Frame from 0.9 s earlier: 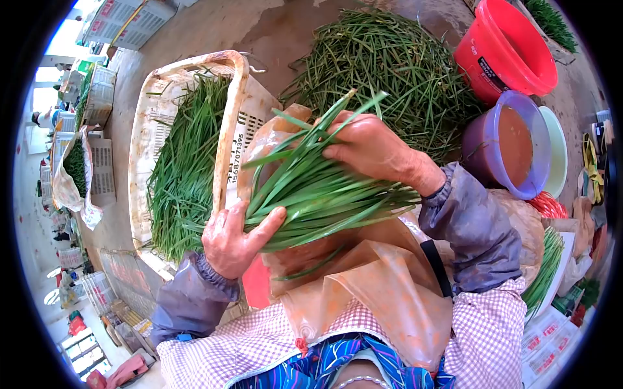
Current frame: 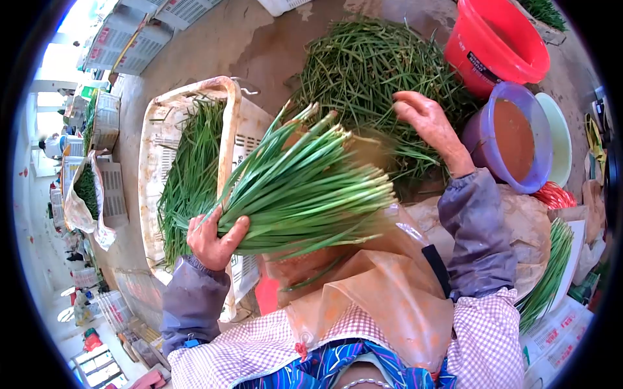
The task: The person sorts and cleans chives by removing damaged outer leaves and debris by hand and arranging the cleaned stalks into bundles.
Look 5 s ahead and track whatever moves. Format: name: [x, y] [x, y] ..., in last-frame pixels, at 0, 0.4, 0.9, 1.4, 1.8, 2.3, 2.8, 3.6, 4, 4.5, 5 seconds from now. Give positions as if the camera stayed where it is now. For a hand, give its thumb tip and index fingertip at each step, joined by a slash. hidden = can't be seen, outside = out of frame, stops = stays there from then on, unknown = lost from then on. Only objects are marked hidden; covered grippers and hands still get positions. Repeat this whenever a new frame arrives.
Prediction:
bunch of green chives: [297, 190] [293, 197] [291, 197] [296, 199] [294, 199] [300, 198] [296, 200] [297, 200] [300, 200] [302, 199] [318, 148]
left hand: [235, 228]/[247, 220] [233, 229]/[242, 219] [236, 228]/[250, 219] [242, 227]/[259, 221] [242, 223]/[260, 218] [244, 225]/[264, 221] [245, 223]/[265, 219] [249, 225]/[263, 219] [247, 224]/[262, 217] [247, 222]/[258, 207] [227, 148]/[266, 107]
right hand: [397, 106]/[395, 99] [392, 108]/[394, 118] [333, 162]/[328, 161] [334, 135]/[334, 135] [318, 119]/[314, 127] [351, 110]/[344, 92] [335, 100]/[337, 108] [331, 135]/[330, 127] [435, 73]/[424, 68] [338, 156]/[323, 153] [364, 166]/[350, 156]

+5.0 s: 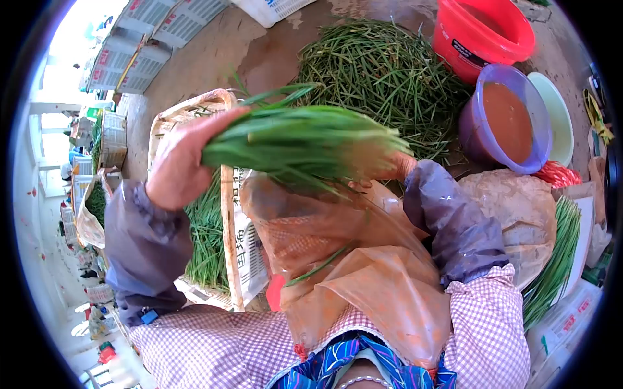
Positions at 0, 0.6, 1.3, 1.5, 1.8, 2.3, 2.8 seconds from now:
bunch of green chives: [297, 141] [305, 75] [290, 54] [278, 90] [257, 147] [250, 153] [249, 153]
left hand: [218, 148]/[247, 109] [242, 94]/[254, 58] [222, 96]/[231, 71] [211, 160]/[217, 140] [228, 224]/[231, 212] [230, 229]/[233, 215] [232, 231]/[234, 218]
right hand: [358, 161]/[344, 153] [382, 113]/[374, 115] [362, 100]/[355, 94] [349, 113]/[346, 112] [359, 121]/[358, 132] [337, 122]/[340, 111] [310, 142]/[300, 125]

